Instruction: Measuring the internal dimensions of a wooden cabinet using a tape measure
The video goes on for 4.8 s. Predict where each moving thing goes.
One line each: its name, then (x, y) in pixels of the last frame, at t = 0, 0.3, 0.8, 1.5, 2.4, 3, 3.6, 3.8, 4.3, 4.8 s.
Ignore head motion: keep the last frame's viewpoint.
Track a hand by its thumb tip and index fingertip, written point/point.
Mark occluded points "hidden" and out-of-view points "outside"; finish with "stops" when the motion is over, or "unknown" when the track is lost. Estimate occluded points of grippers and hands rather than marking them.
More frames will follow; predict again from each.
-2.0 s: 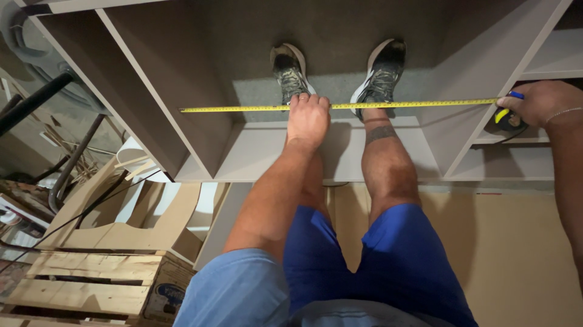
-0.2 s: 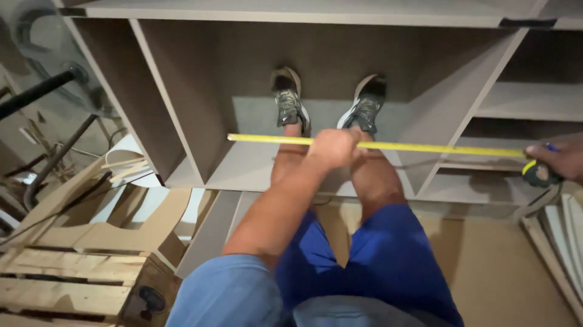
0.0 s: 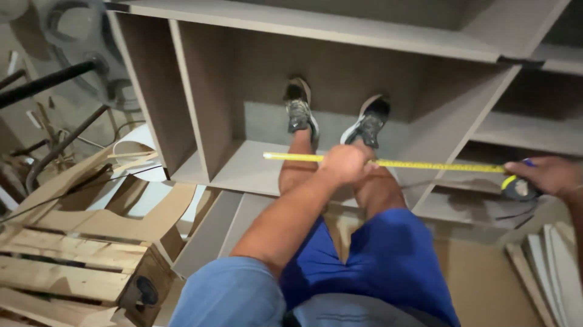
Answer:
yellow and black tape measure: (517, 187) (438, 183) (367, 202) (470, 186) (470, 198) (496, 177) (410, 166) (408, 152) (518, 114) (511, 108)
left hand: (374, 166)/(367, 159) (355, 170)/(351, 164) (322, 187)/(324, 183) (431, 172)/(428, 171) (449, 185)/(442, 181) (316, 130)/(315, 132) (328, 122)/(335, 121) (305, 101)/(313, 104) (278, 43)/(286, 50) (262, 37)/(272, 48)

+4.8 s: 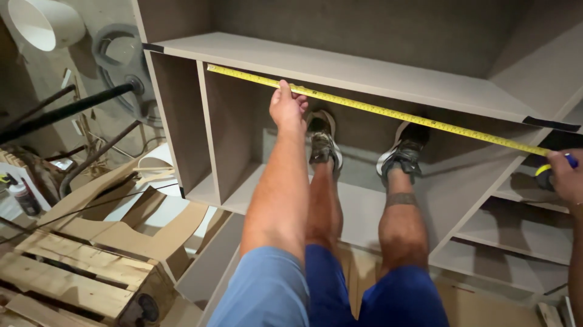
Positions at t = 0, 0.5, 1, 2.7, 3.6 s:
yellow and black tape measure: (547, 176) (549, 171) (547, 166) (556, 162) (563, 157)
right hand: (551, 148)/(555, 162) (556, 141)/(556, 155) (554, 139)/(553, 148) unknown

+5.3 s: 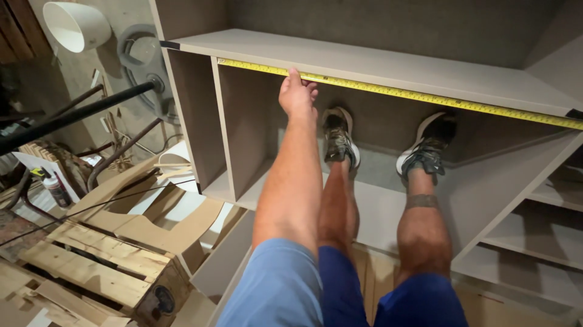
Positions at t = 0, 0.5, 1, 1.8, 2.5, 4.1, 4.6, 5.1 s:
yellow and black tape measure: (428, 98) (420, 98) (570, 219) (372, 236) (340, 231) hidden hidden hidden
left hand: (291, 71)/(301, 74) (295, 74)/(306, 77) (293, 105)/(306, 107) (322, 189)/(332, 197) unknown

